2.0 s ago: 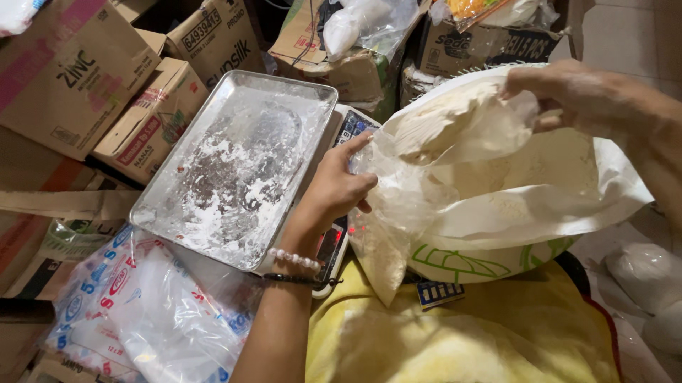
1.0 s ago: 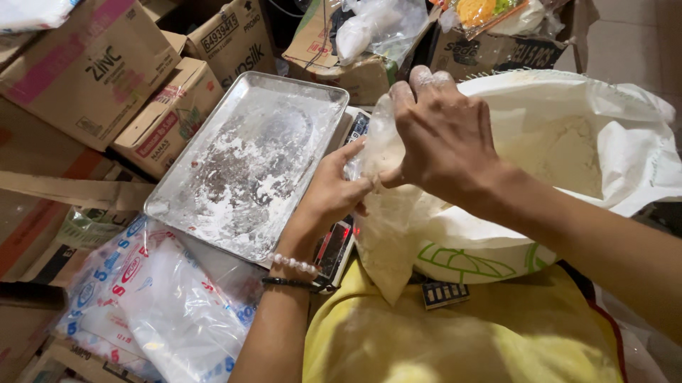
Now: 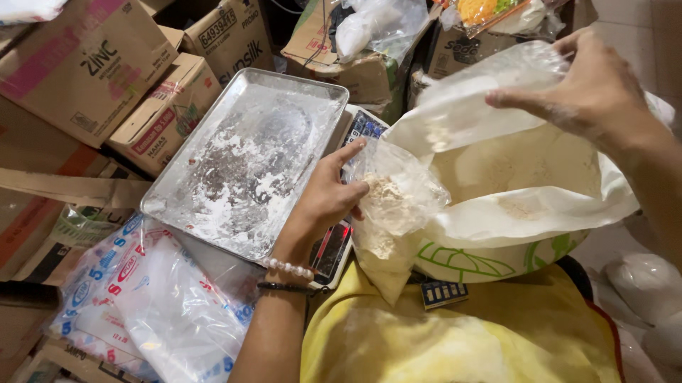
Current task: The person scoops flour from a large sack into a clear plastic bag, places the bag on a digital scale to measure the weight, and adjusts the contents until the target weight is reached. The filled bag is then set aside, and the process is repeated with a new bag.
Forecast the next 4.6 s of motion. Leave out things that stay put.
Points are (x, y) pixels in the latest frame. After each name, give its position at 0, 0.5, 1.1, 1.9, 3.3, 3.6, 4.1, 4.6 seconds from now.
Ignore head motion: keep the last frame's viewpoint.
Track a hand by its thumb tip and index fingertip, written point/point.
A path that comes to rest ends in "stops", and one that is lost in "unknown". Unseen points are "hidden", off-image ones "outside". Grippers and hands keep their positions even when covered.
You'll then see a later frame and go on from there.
clear plastic bag of flour: (393, 218) (392, 216) (383, 210) (385, 203) (391, 216) (394, 219) (389, 231) (384, 232)
translucent plastic scoop: (485, 94) (492, 151) (475, 159) (458, 186) (491, 156) (509, 128) (432, 145) (388, 141)
right hand: (492, 107)/(560, 57) (474, 173)/(518, 97) (482, 174)/(484, 129) (441, 189)/(464, 182) (524, 126)/(520, 142) (553, 104)/(550, 109) (444, 116)/(452, 121) (371, 174)/(419, 115)

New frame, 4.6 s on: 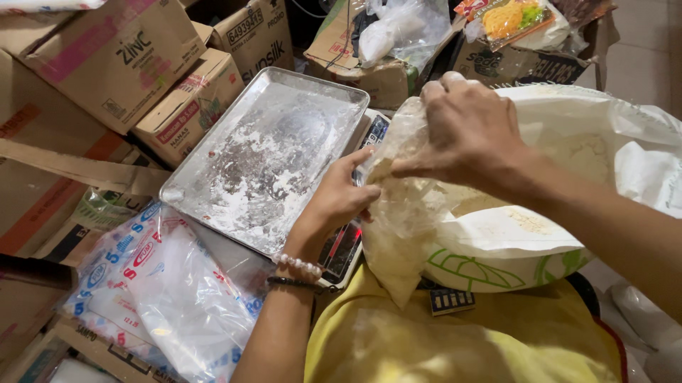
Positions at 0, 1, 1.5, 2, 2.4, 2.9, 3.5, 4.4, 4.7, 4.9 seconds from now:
clear plastic bag of flour: (400, 234) (392, 228) (395, 226) (396, 224) (397, 223) (397, 224) (402, 226) (421, 219) (406, 185) (382, 158)
translucent plastic scoop: (411, 144) (405, 120) (452, 115) (503, 136) (521, 169) hidden hidden hidden hidden hidden
left hand: (381, 190)/(383, 149) (363, 199)/(368, 152) (360, 200)/(361, 151) (360, 201)/(357, 152) (361, 199)/(358, 152) (362, 202)/(358, 153) (369, 199)/(372, 152) (378, 177)/(372, 124) (355, 136)/(353, 69) (324, 97)/(318, 30)
right hand: (392, 175)/(444, 121) (412, 189)/(436, 76) (451, 168)/(492, 75) (497, 160)/(564, 118) (494, 198)/(541, 151) (426, 179)/(429, 186) (444, 178)/(445, 185) (466, 135)/(466, 140) (463, 85)/(465, 99) (431, 42)/(436, 56)

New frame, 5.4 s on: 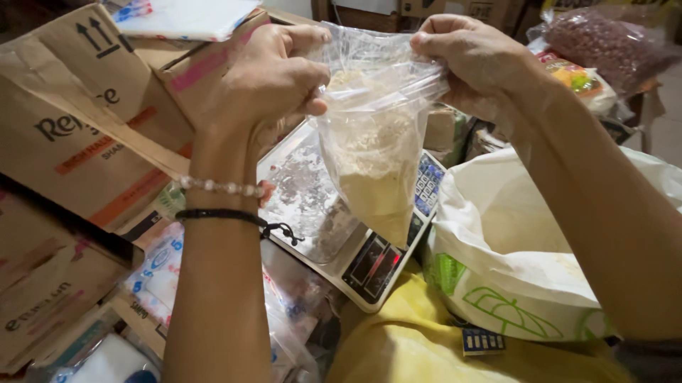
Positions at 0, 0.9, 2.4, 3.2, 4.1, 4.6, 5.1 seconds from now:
clear plastic bag of flour: (375, 138) (292, 129) (293, 133) stops
left hand: (324, 74)/(328, 38) (246, 84)/(255, 51) (238, 90)/(247, 60) (255, 98)/(263, 53) (258, 88)/(237, 64) (257, 100)/(238, 78) (330, 116)/(318, 85)
right hand: (412, 38)/(415, 48) (309, 45)/(309, 56) (325, 66)/(331, 67) (314, 93)/(336, 57) (325, 63)/(358, 39) (538, 163)/(562, 166) (523, 232)/(543, 210)

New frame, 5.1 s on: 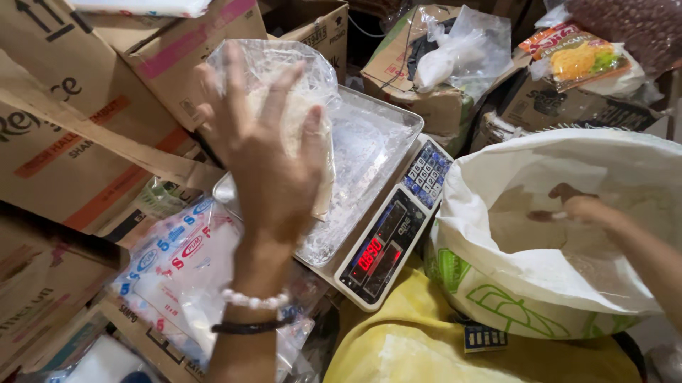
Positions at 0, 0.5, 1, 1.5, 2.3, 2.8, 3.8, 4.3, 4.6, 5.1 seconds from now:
large white flour sack with green print: (559, 232) (559, 232) (580, 230) (583, 230) (565, 253) (562, 252) (554, 246) (541, 243) (537, 253) (547, 249)
left hand: (319, 110)/(302, 72) (511, 217)/(516, 185) (542, 276)/(520, 261) (542, 313)/(526, 272) (526, 309)/(529, 311) (539, 265)/(540, 247) (465, 187)/(469, 182) (509, 194)/(517, 168) (505, 211)/(515, 176) (503, 228)/(514, 189)
right hand: (531, 219)/(553, 194) (532, 202)/(545, 220) (518, 219)/(534, 223) (533, 226)/(550, 198) (641, 239)/(679, 232) (649, 210)/outside (574, 173)/(568, 164) (547, 174)/(552, 183) (538, 177)/(543, 193) (560, 261)/(564, 192)

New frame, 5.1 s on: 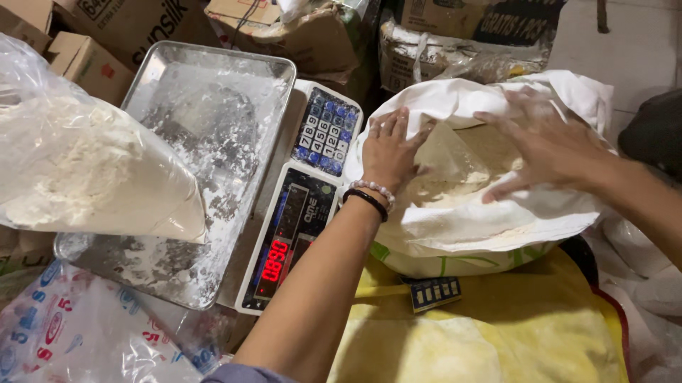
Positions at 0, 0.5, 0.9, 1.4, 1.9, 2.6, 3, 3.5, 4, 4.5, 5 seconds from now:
translucent plastic scoop: (448, 157) (448, 157) (448, 157) (442, 164) (453, 162) (464, 171) (466, 168) (477, 155) (461, 143) (293, 74) (97, 62)
large white flour sack with green print: (480, 179) (481, 180) (478, 177) (481, 175) (479, 174) (477, 174) (481, 180) (485, 190) (472, 209) (447, 215) (447, 215)
left hand: (427, 172)/(430, 123) (422, 208)/(407, 107) (414, 205)/(402, 106) (395, 164)/(407, 109) (392, 154)/(408, 107) (402, 182)/(403, 138) (399, 166)/(404, 137) (390, 156)/(396, 120) (347, 155)/(363, 119) (202, 170)/(216, 117) (36, 205)/(30, 146)
right hand: (488, 199)/(483, 113) (511, 239)/(501, 130) (503, 217)/(500, 131) (443, 182)/(422, 141) (463, 177)/(453, 138) (457, 175)/(473, 151) (484, 138)/(492, 126) (524, 112)/(519, 126) (516, 101)/(516, 100) outside outside

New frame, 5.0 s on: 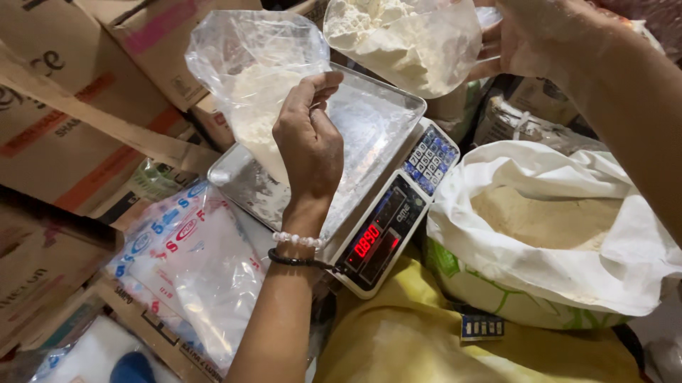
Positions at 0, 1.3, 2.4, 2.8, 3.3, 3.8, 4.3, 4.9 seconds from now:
clear plastic bag of flour: (261, 98) (285, 102) (294, 110) stops
translucent plastic scoop: (403, 40) outside outside outside outside outside outside outside
left hand: (313, 109)/(335, 74) (170, 93)/(160, 55) (190, 58)/(194, 62) (196, 56)/(201, 59) (193, 54)/(200, 61) (194, 56)/(205, 64) (187, 53)/(202, 59) (174, 54)/(195, 59)
right hand: outside/(450, 7) outside outside outside outside outside outside outside

